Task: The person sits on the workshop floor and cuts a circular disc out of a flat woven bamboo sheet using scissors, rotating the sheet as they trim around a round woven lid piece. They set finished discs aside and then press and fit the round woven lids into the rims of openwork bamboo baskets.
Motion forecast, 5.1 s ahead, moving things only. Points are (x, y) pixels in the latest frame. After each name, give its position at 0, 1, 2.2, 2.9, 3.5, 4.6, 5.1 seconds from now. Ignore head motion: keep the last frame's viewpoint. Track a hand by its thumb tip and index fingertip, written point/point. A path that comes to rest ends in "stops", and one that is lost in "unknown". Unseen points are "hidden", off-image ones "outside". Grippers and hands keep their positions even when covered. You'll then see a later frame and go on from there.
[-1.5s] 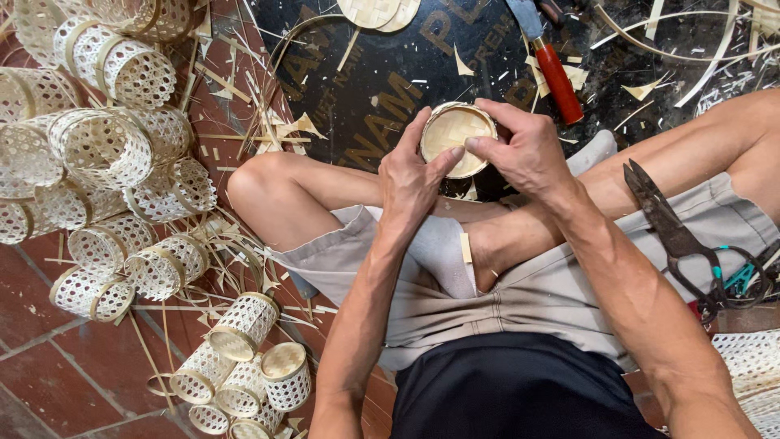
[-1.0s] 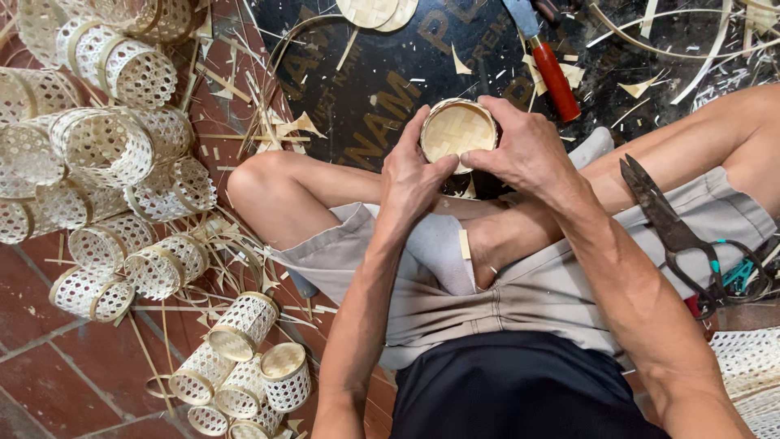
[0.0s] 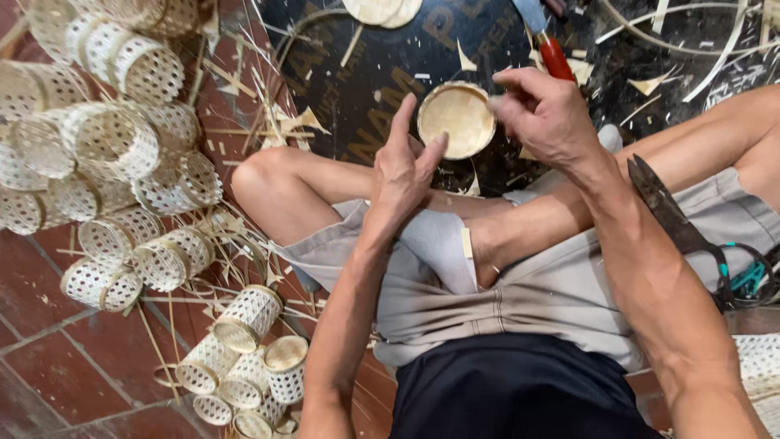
openwork bamboo basket with round woven disc: (457, 121) (455, 117) (452, 179) (456, 168) (442, 101) (457, 165) (465, 168)
left hand: (438, 135)/(410, 96) (423, 112)/(417, 105) (434, 180)/(424, 173) (427, 171)/(420, 171) (397, 72)/(402, 66) (435, 157)/(424, 155) (450, 152)/(458, 131)
right hand: (484, 105)/(487, 79) (489, 94)/(490, 87) (476, 183)/(484, 171) (481, 178)/(490, 166) (466, 72)/(471, 63) (481, 154)/(485, 149) (474, 152)/(468, 132)

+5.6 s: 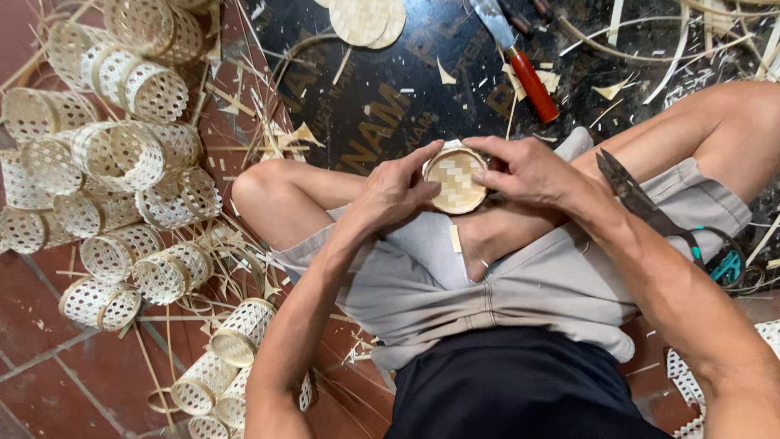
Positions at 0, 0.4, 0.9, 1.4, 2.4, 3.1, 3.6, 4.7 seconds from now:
openwork bamboo basket with round woven disc: (456, 178) (455, 177) (450, 171) (453, 174) (449, 133) (439, 148) (450, 146) (461, 156)
left hand: (433, 182)/(438, 141) (427, 179)/(433, 144) (430, 170)/(424, 142) (431, 164)/(431, 144) (422, 167)/(419, 162) (416, 154)/(412, 133) (423, 148)/(426, 132) (431, 160)/(433, 146)
right hand: (479, 170)/(465, 138) (478, 168)/(465, 139) (474, 159)/(471, 139) (473, 151)/(475, 140) (493, 166)/(484, 155) (445, 165)/(438, 158) (462, 172)/(468, 166) (452, 176)/(453, 161)

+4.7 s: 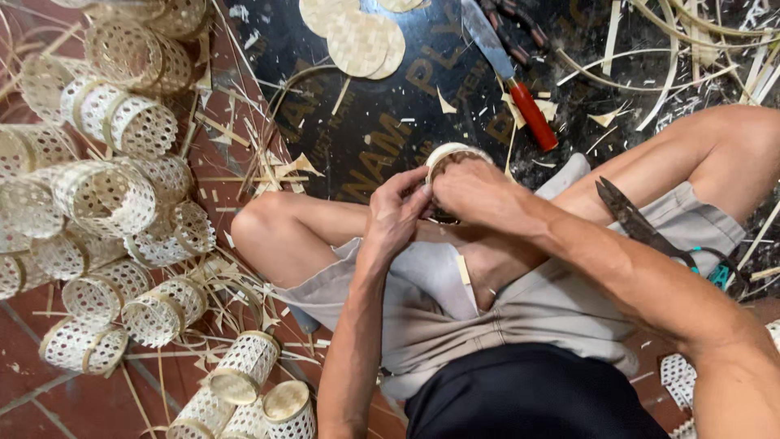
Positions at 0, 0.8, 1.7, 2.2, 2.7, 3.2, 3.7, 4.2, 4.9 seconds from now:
openwork bamboo basket with round woven disc: (458, 178) (453, 166) (467, 166) (462, 171) (464, 160) (464, 169) (473, 173) (476, 189) (452, 183)
left hand: (430, 184)/(431, 169) (420, 159)/(424, 149) (439, 180)/(436, 153) (437, 169)/(435, 152) (433, 164)/(437, 161) (441, 171)/(440, 153) (445, 175)/(442, 157) (454, 168)/(443, 174) (433, 181)/(422, 164)
right hand: (450, 198)/(450, 182) (437, 186)/(445, 182) (453, 184)/(458, 172) (453, 186)/(452, 168) (457, 179)/(463, 178) (462, 189)/(466, 182) (484, 164)/(474, 151) (469, 161)/(486, 160) (466, 157)/(469, 144)

